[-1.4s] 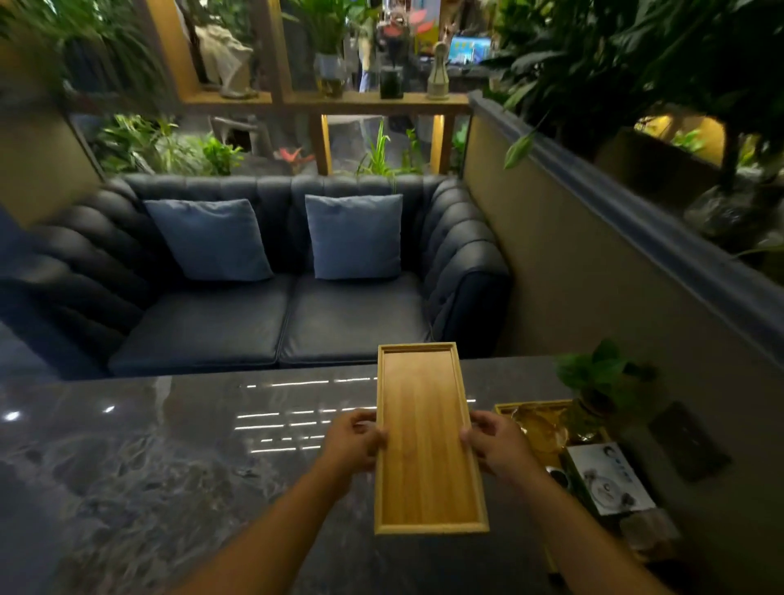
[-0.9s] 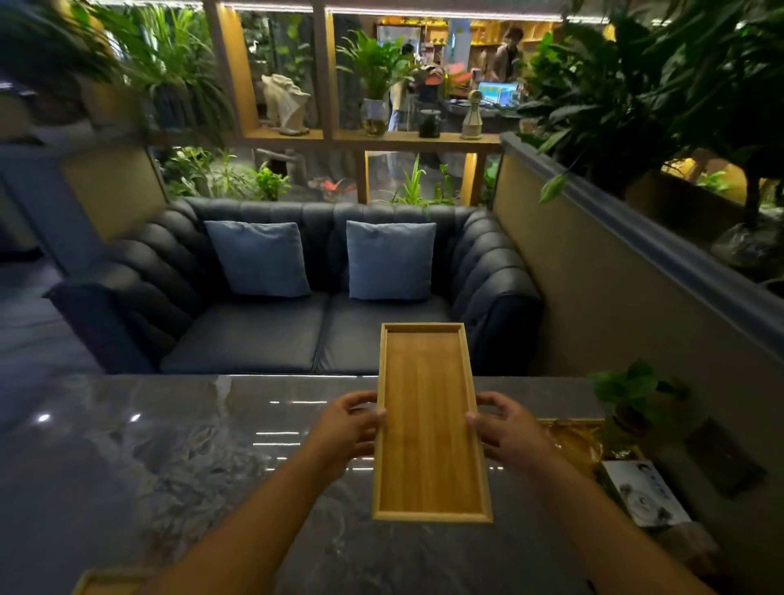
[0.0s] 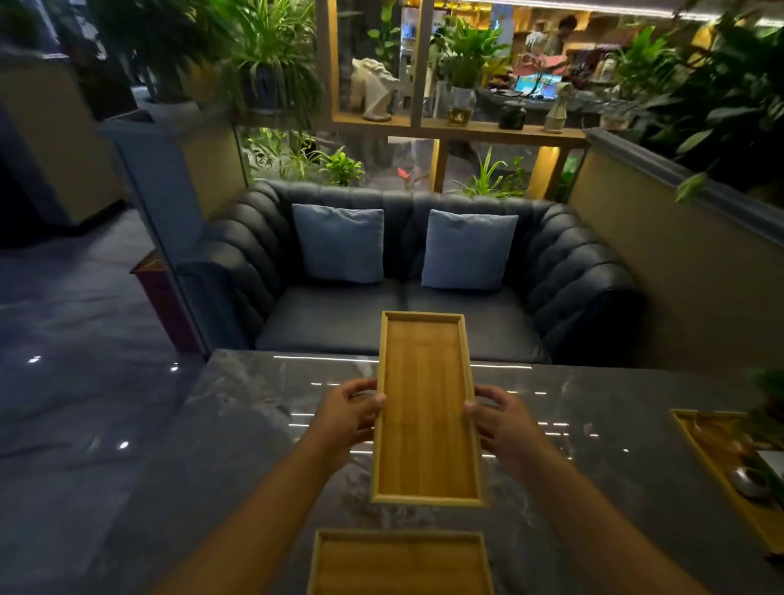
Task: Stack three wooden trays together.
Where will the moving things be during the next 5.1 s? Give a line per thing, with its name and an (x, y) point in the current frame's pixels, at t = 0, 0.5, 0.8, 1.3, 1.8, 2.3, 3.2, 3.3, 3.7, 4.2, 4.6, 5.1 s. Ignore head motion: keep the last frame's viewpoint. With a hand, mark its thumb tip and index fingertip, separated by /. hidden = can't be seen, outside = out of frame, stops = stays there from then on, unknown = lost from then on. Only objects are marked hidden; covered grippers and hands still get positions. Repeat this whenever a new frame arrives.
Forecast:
rectangular bamboo tray: (426, 406) (399, 378) (412, 375) (432, 394) (412, 438) (404, 510) outside outside (398, 590) stops
left hand: (385, 397)/(384, 384) (360, 391)/(359, 378) (384, 400)/(382, 391) (337, 380)/(344, 377) (328, 409)/(330, 390) (320, 508)/(322, 484) outside/(307, 593) outside/(307, 586) (308, 575)/(308, 562) (308, 568)/(311, 562) (310, 571)/(310, 561) (312, 584)/(310, 573)
right hand: (463, 401)/(461, 390) (500, 410)/(460, 410) (462, 423)/(457, 403) (487, 438)/(485, 414) (485, 461)/(476, 433) (477, 507)/(472, 497) (492, 594)/(482, 589) (489, 591)/(481, 591) (484, 576)/(477, 592) (481, 576)/(472, 585) (480, 574)/(478, 574) (481, 587)/(472, 587)

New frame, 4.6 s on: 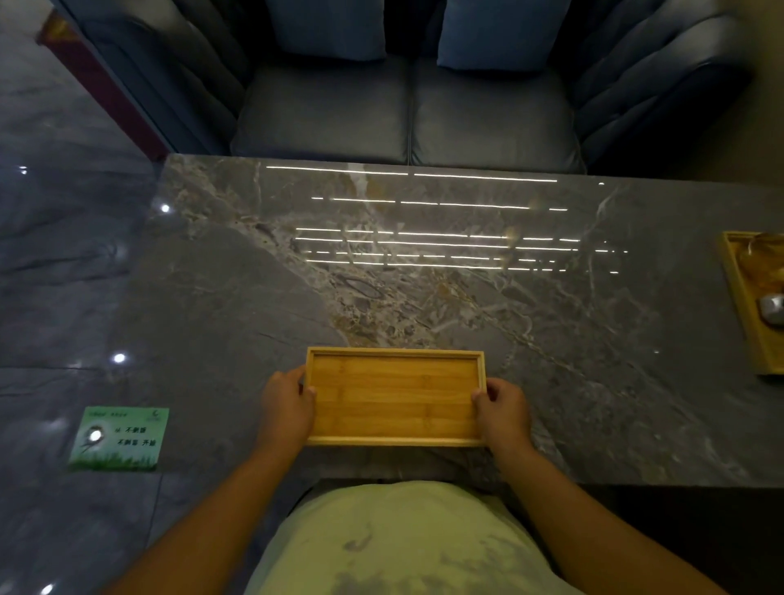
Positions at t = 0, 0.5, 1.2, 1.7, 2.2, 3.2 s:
rectangular bamboo tray: (394, 397) (393, 396) (368, 387) (268, 344) (187, 307) (160, 298)
rectangular bamboo tray: (394, 399) (394, 400) (370, 393) (240, 343) (142, 294) (116, 290)
left hand: (310, 384)/(310, 376) (313, 394)/(311, 384) (286, 407)/(290, 401) (194, 396)/(202, 403) (152, 372)/(156, 375) (147, 368)/(150, 369)
right hand: (476, 387)/(474, 386) (476, 396)/(467, 395) (444, 370)/(437, 371) (331, 298)/(329, 303) (233, 240)/(232, 242) (216, 239)/(226, 228)

